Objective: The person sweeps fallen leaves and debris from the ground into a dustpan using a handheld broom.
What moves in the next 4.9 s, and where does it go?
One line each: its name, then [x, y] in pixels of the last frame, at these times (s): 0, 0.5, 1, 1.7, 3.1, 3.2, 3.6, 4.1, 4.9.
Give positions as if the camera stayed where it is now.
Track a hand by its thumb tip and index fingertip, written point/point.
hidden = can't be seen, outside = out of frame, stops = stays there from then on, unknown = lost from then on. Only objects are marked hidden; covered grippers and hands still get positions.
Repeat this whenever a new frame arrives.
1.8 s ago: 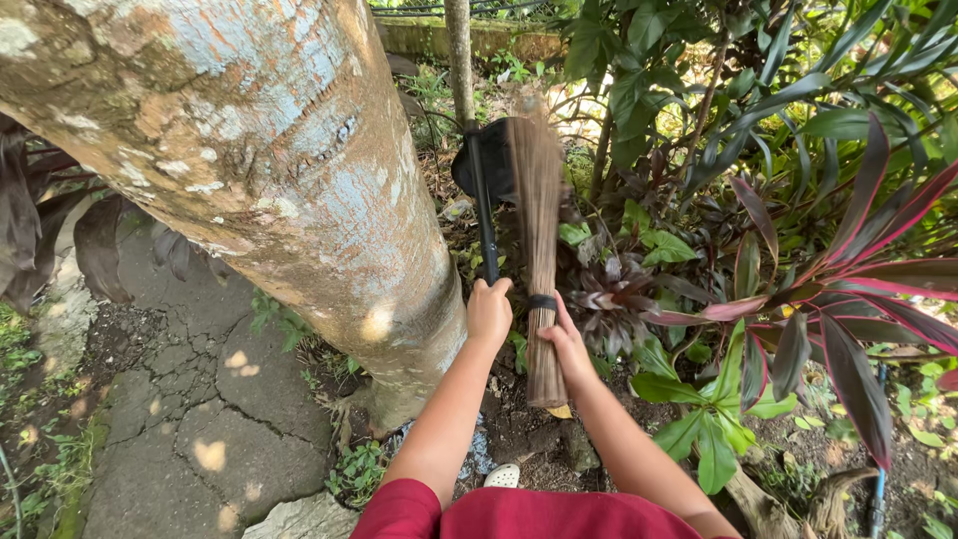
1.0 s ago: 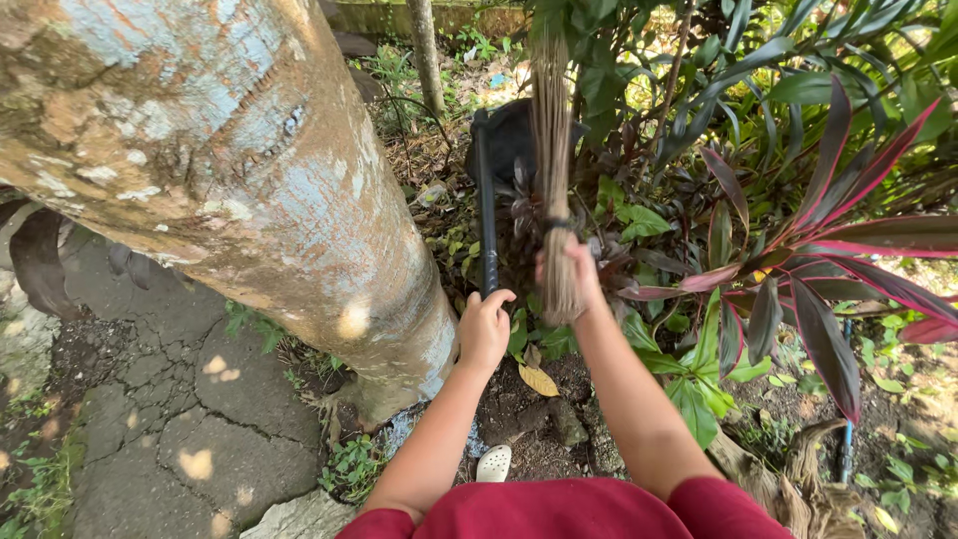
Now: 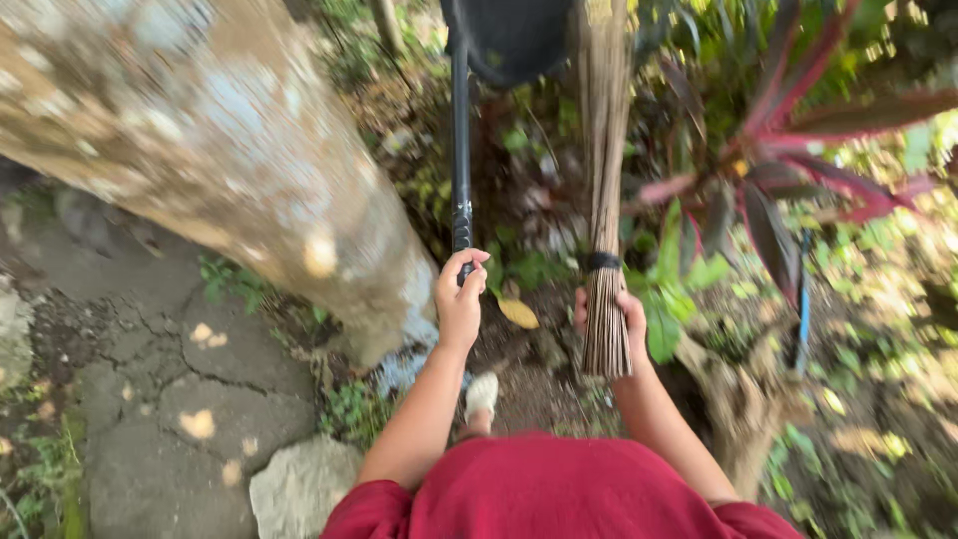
black long-handled dustpan: [494, 52] [684, 298] outside outside [466, 354] stops
stick broom: [605, 187] [719, 448] outside outside [561, 398] [558, 359] [537, 349] [541, 296] [530, 347]
pale yellow leaf: [518, 313] [518, 313] [518, 313] hidden [475, 386] stops
left hand: [483, 272]/[484, 258] [549, 490]/[556, 481] outside outside [500, 367]/[500, 375] [503, 367]/[504, 376] [496, 366]/[498, 376] [496, 374]/[497, 382] [490, 379]/[491, 386]
right hand: [621, 293]/[590, 285] outside/[714, 500] outside outside [618, 420]/[602, 404] [606, 394]/[596, 368] [568, 373]/[560, 354] [550, 324]/[561, 321] [556, 379]/[556, 361]

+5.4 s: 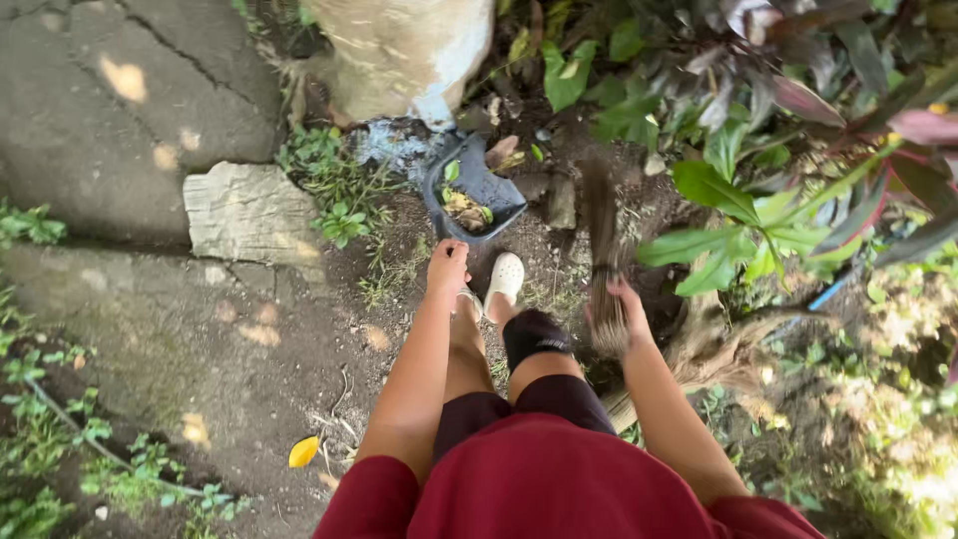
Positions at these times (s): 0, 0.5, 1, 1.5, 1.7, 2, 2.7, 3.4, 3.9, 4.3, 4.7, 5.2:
black long-handled dustpan: [469, 193] [467, 180] [474, 179] [472, 174] [473, 173] [470, 169] [470, 169] [472, 173] [465, 179] [444, 199] stops
stick broom: [602, 255] outside [597, 25] [631, 45] [607, 99] [629, 30] outside outside [614, 176] [549, 233] [658, 219] [622, 214]
pale yellow leaf: [463, 210] [463, 197] [469, 193] [466, 185] [467, 186] [467, 185] [464, 181] [466, 188] [460, 196] [439, 211] hidden hidden
pinkish-brown dry leaf: [503, 153] [503, 153] [503, 153] [503, 153] [503, 153] [503, 153] [503, 153] [503, 153] [503, 153] [452, 187] [424, 209] [421, 210]
left hand: [464, 244]/[465, 247] [458, 235]/[458, 237] [460, 240]/[460, 240] [465, 233]/[467, 235] [470, 225]/[469, 229] [472, 226]/[473, 229] [474, 225]/[473, 232] [477, 224]/[477, 232] [460, 242]/[459, 246] [499, 221]/[493, 234] [497, 223]/[489, 236] [470, 235]/[467, 246]
right hand: [612, 284]/[610, 271] outside [615, 42]/[610, 51] [678, 93]/[656, 85] [630, 106]/[627, 110] [669, 27]/[643, 54] outside outside [662, 217]/[635, 214] [586, 260]/[582, 242] [667, 252]/[657, 262] [656, 246]/[643, 244]

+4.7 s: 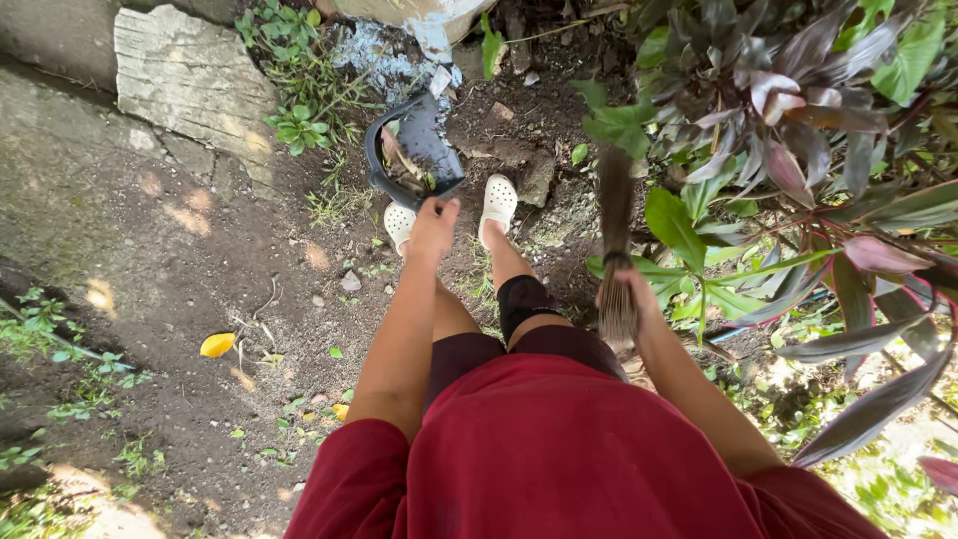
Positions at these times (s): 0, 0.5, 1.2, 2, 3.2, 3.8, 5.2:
black long-handled dustpan: [412, 154] [407, 158] [379, 182] [281, 275] [242, 293] [108, 256] outside
stick broom: [615, 240] [582, 227] [553, 214] [376, 301] [344, 285] [226, 202] outside
pinkish-brown dry leaf: [391, 145] [385, 149] [357, 174] [256, 281] [222, 295] [82, 266] hidden
left hand: [455, 201]/[444, 209] [424, 205]/[420, 213] [350, 257]/[357, 258] [278, 318]/[287, 319] [258, 315]/[271, 320] [142, 335]/[146, 332] outside
right hand: [611, 275]/[600, 279] [602, 271]/[592, 260] [570, 265]/[570, 233] [386, 332]/[396, 319] [352, 308]/[368, 292] [257, 213]/[263, 236] outside

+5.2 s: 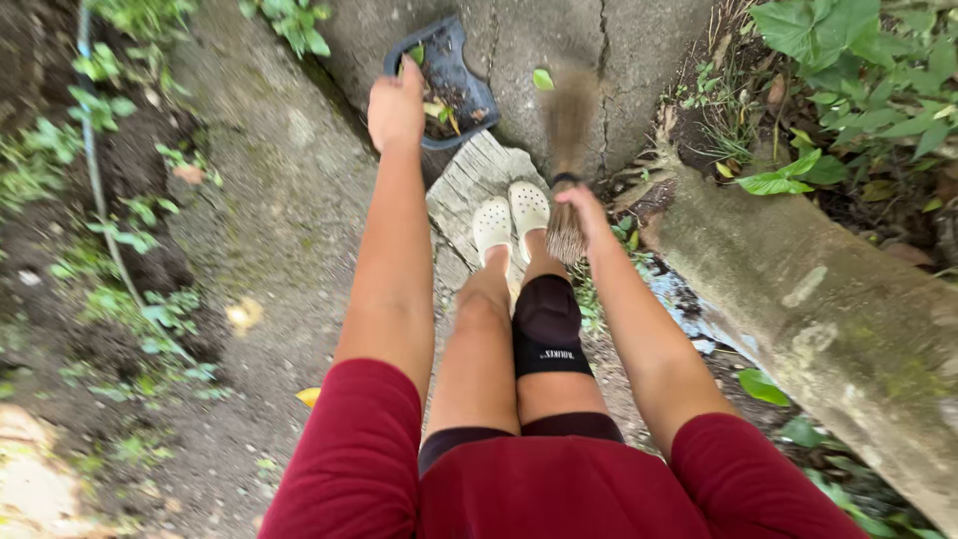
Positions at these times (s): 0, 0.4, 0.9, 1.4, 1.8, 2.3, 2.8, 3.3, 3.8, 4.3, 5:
black long-handled dustpan: [442, 87] [432, 82] [316, 154] [122, 414] [141, 428] [178, 397] [165, 419] [191, 442] [266, 511] [391, 528] outside
stick broom: [567, 162] [620, 201] [591, 222] [272, 334] [94, 284] [115, 338] [117, 349] [151, 386] [135, 429] outside outside
bright yellow-orange leaf: [308, 397] [308, 397] [308, 397] [308, 397] [308, 397] [308, 397] [308, 397] [308, 397] [308, 397] [308, 397] [391, 491]
pinkish-brown dry leaf: hidden [406, 69] [280, 170] [127, 435] [138, 445] [180, 417] [163, 431] [190, 453] [274, 521] [407, 535] outside
small light green leaf: [542, 79] [445, 50] [385, 23] [235, 242] [249, 305] [303, 307] [297, 308] [293, 304] [341, 357] [463, 394] [527, 446]
thin pale twig: [371, 406] [371, 406] [371, 406] [371, 406] [371, 406] [371, 406] [371, 406] [371, 406] [371, 406] [371, 406] [410, 494]
left hand: [408, 65]/[402, 85] [405, 94]/[403, 107] [296, 355]/[299, 341] [256, 516]/[253, 492] [203, 496]/[217, 476] [207, 446]/[225, 436] [196, 460]/[215, 450] [230, 472]/[244, 462] outside/[342, 532] outside outside
right hand: [566, 195]/[569, 180] [650, 259]/[631, 248] [614, 222]/[594, 243] [275, 325]/[308, 353] [125, 304]/[124, 276] [85, 346]/[120, 301] [57, 342]/[102, 304] [137, 396]/[160, 365] [132, 435]/[157, 421] outside outside

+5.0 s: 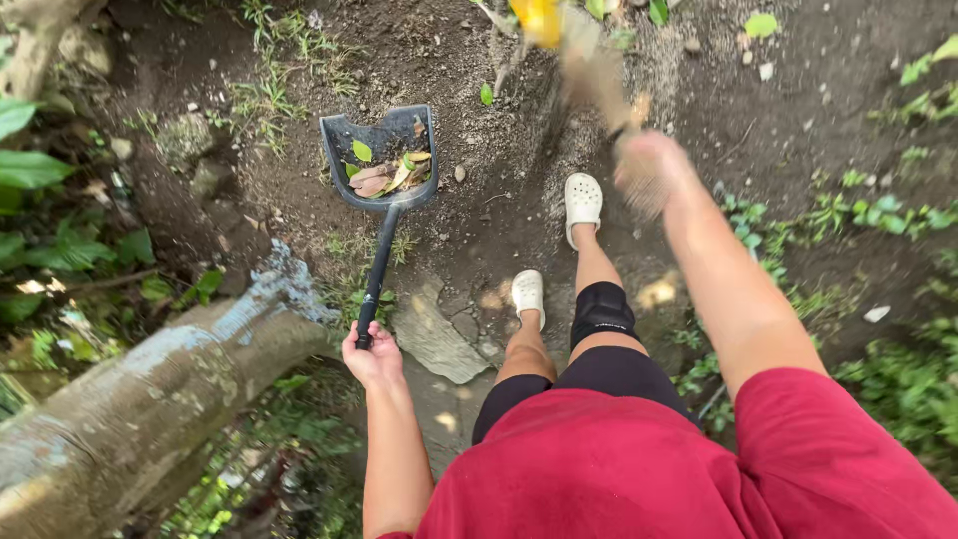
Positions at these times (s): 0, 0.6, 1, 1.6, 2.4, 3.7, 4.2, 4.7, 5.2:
black long-handled dustpan: [382, 165] [315, 140] [281, 174] [207, 190] [223, 179] [321, 65] outside outside outside
stick broom: [611, 112] [515, 167] [483, 156] [469, 120] [393, 147] outside outside outside outside
bright yellow-orange leaf: [536, 18] hidden hidden hidden hidden outside stops
pinkish-brown dry leaf: [370, 181] [311, 163] [283, 197] [207, 207] [222, 198] [301, 81] outside outside outside
small light green leaf: [361, 150] [291, 137] [262, 175] [185, 190] [203, 179] [298, 53] outside outside outside
thin pale twig: [501, 33] hidden hidden hidden hidden outside stops
left hand: [354, 331]/[357, 323] [342, 344]/[347, 331] [322, 359]/[326, 346] [250, 362]/[255, 346] [258, 343]/[264, 328] [280, 222]/[287, 212] [304, 85]/[311, 80] [313, 63]/[321, 65] [307, 73]/[314, 78]
right hand: [633, 142]/[627, 143] [532, 191]/[531, 190] [502, 228]/[507, 213] [461, 185]/[469, 170] [402, 216]/[407, 194] outside outside outside outside

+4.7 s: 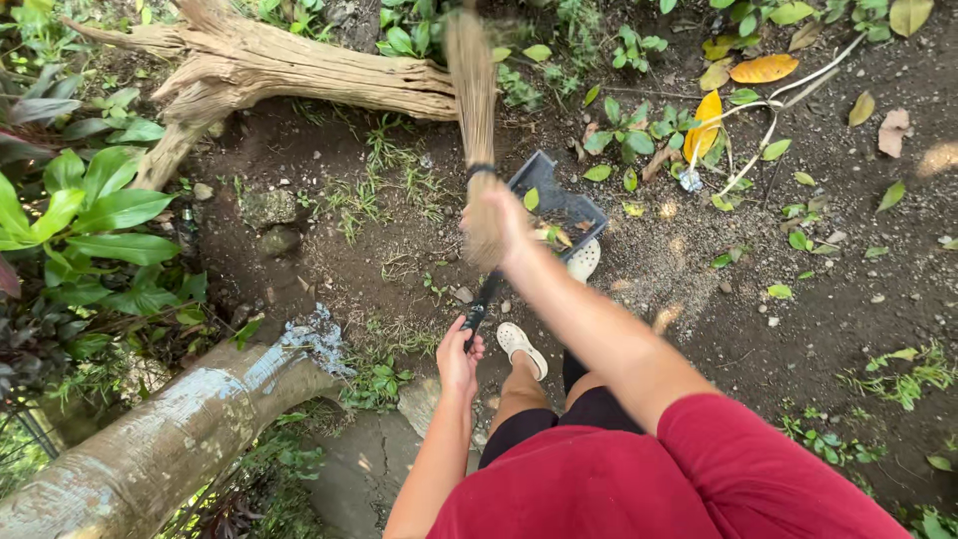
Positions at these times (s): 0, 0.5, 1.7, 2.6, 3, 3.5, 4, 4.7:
black long-handled dustpan: [545, 217] [518, 222] [526, 211] [520, 187] [605, 188] [785, 114] [841, 78] [858, 77]
stick broom: [476, 142] [559, 166] [611, 158] [644, 280] [665, 337] [803, 396] [775, 238] [817, 211]
bright yellow-orange leaf: [704, 126] [704, 126] [704, 126] [704, 126] [704, 126] [704, 126] [735, 122] [798, 114]
pinkish-brown dry leaf: [504, 224] [501, 224] [507, 209] [502, 169] [593, 166] [792, 80] [857, 49] [875, 41]
small light green leaf: [530, 199] [515, 205] [523, 191] [526, 166] [619, 169] [814, 97] hidden hidden
thin pale twig: [772, 108] [772, 108] [772, 108] [772, 108] [772, 108] [772, 108] [789, 63] [771, 71]
left hand: [467, 332]/[465, 316] [457, 330]/[453, 316] [456, 317]/[452, 303] [410, 247]/[412, 230] [488, 199]/[497, 188] [730, 60]/[723, 69] [814, 67]/[794, 68] [825, 62]/[801, 64]
right hand: [485, 193]/[476, 187] [565, 203]/[549, 209] [612, 200]/[590, 195] [646, 302]/[632, 298] [633, 386]/[644, 369] [806, 406]/[792, 395] [756, 305]/[739, 292] [777, 258]/[771, 237]

